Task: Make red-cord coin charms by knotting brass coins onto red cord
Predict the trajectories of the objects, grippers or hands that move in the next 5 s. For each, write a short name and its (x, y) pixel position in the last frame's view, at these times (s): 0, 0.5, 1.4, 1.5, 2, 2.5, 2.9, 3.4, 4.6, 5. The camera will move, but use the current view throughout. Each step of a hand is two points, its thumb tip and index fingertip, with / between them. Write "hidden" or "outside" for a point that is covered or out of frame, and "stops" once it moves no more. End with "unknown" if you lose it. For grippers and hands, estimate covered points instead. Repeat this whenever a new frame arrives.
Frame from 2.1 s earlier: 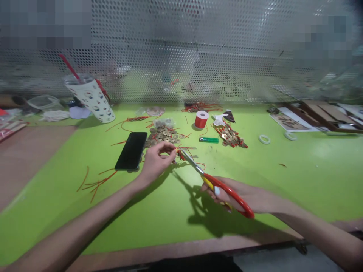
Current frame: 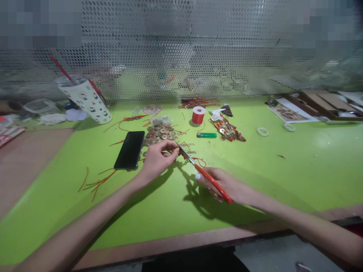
scissors with red and yellow handles: (202, 172) (217, 159) (225, 161) stops
green lighter: (206, 135) (206, 135) (198, 135) (194, 140) (194, 154) (198, 155) (194, 168) (191, 173) (199, 160) (197, 171)
red-cord brass coin charm: (184, 154) (181, 157) (182, 156) (182, 156) (186, 160) (188, 165) stops
left hand: (180, 150)/(178, 150) (179, 152)/(176, 151) (179, 152)/(176, 151) (180, 152)/(177, 151) (183, 156)/(180, 154) (186, 160)/(183, 159) (186, 161)/(183, 160) (187, 161)/(184, 161) stops
right hand: (193, 176)/(204, 185) (215, 166)/(224, 166) (199, 138)/(198, 138) (196, 140)/(195, 147) (191, 148)/(197, 163) (192, 159)/(186, 156) (195, 162)/(184, 158) (191, 163)/(184, 161) (190, 162)/(188, 161) (194, 166)/(190, 165)

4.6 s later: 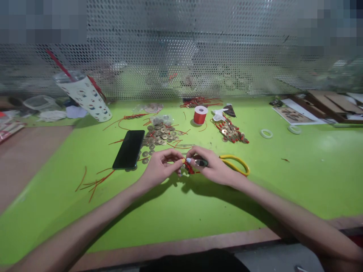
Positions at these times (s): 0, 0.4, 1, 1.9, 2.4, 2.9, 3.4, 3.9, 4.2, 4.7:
green lighter: (200, 162) (198, 174) (197, 177) (203, 169) (201, 168) (198, 160) stops
right hand: (191, 164)/(188, 163) (194, 167)/(190, 166) (194, 168)/(191, 166) (192, 162)/(190, 161) (192, 161)/(189, 160) (193, 152)/(201, 166) (195, 152)/(203, 163) (193, 152)/(203, 164) (193, 153)/(201, 164) (193, 153)/(199, 167)

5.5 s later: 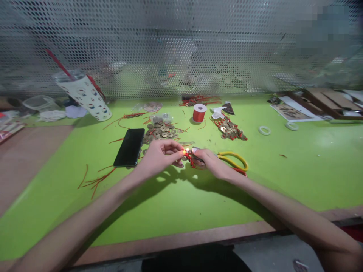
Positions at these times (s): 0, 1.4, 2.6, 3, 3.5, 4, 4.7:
green lighter: (197, 157) (196, 143) stops
left hand: (187, 154)/(184, 153) (187, 154)/(185, 154) (190, 157)/(188, 156) (193, 160)/(188, 157) stops
right hand: (191, 149)/(201, 163) (193, 153)/(187, 153) (194, 156)/(187, 155) (193, 156)/(188, 157) (195, 155)/(190, 153) (194, 157)/(188, 155) (197, 161)/(188, 157)

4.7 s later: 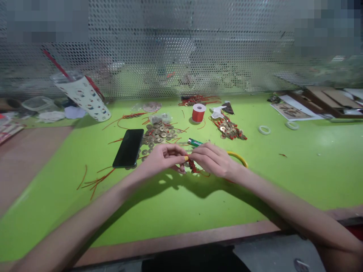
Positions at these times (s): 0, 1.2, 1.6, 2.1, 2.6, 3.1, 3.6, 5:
right hand: (197, 161)/(187, 157) (195, 158)/(193, 156) (191, 159)/(188, 160) (191, 160)/(197, 170) (191, 163)/(193, 169) (189, 164)/(196, 175) (190, 164)/(195, 174) (194, 161)/(194, 171)

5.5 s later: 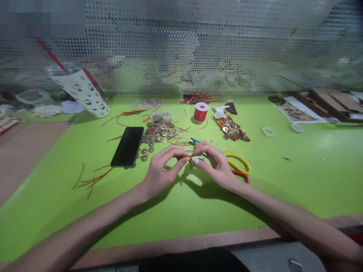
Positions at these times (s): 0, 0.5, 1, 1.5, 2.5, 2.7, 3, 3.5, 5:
red-cord brass coin charm: (191, 161) (191, 162) (190, 160) (190, 159) (187, 154) (188, 153) (188, 157) (188, 155) (182, 152)
left hand: (189, 160)/(191, 159) (189, 159)/(191, 158) (193, 164)/(192, 160) (189, 155)/(190, 153) (187, 151)/(187, 154) (191, 160)/(190, 147) (190, 163)/(189, 154) (187, 160)/(188, 151) (177, 153)/(177, 150)
right hand: (195, 161)/(193, 157) (196, 160)/(190, 157) (195, 159)/(192, 160) (193, 155)/(188, 153) (189, 155)/(191, 162) (191, 154)/(192, 159) (191, 156)/(196, 165) (191, 157)/(193, 166) (203, 147)/(201, 150)

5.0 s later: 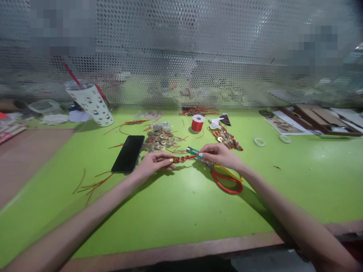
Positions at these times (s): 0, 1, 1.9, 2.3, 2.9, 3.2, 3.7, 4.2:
red-cord brass coin charm: (180, 159) (188, 148) (184, 161) (178, 149) stops
left hand: (175, 160)/(175, 158) (174, 149)/(181, 139) (186, 151)/(192, 150) (176, 141)/(181, 139) (178, 140)/(184, 139) (178, 141)/(184, 138) (178, 142)/(183, 139) (189, 157)/(186, 141)
right hand: (199, 155)/(198, 158) (216, 112)/(187, 127) (191, 135)/(188, 140) (183, 168)/(186, 145) (184, 162)/(179, 169) (186, 162)/(180, 176) (183, 165)/(183, 165) (189, 160)/(187, 164)

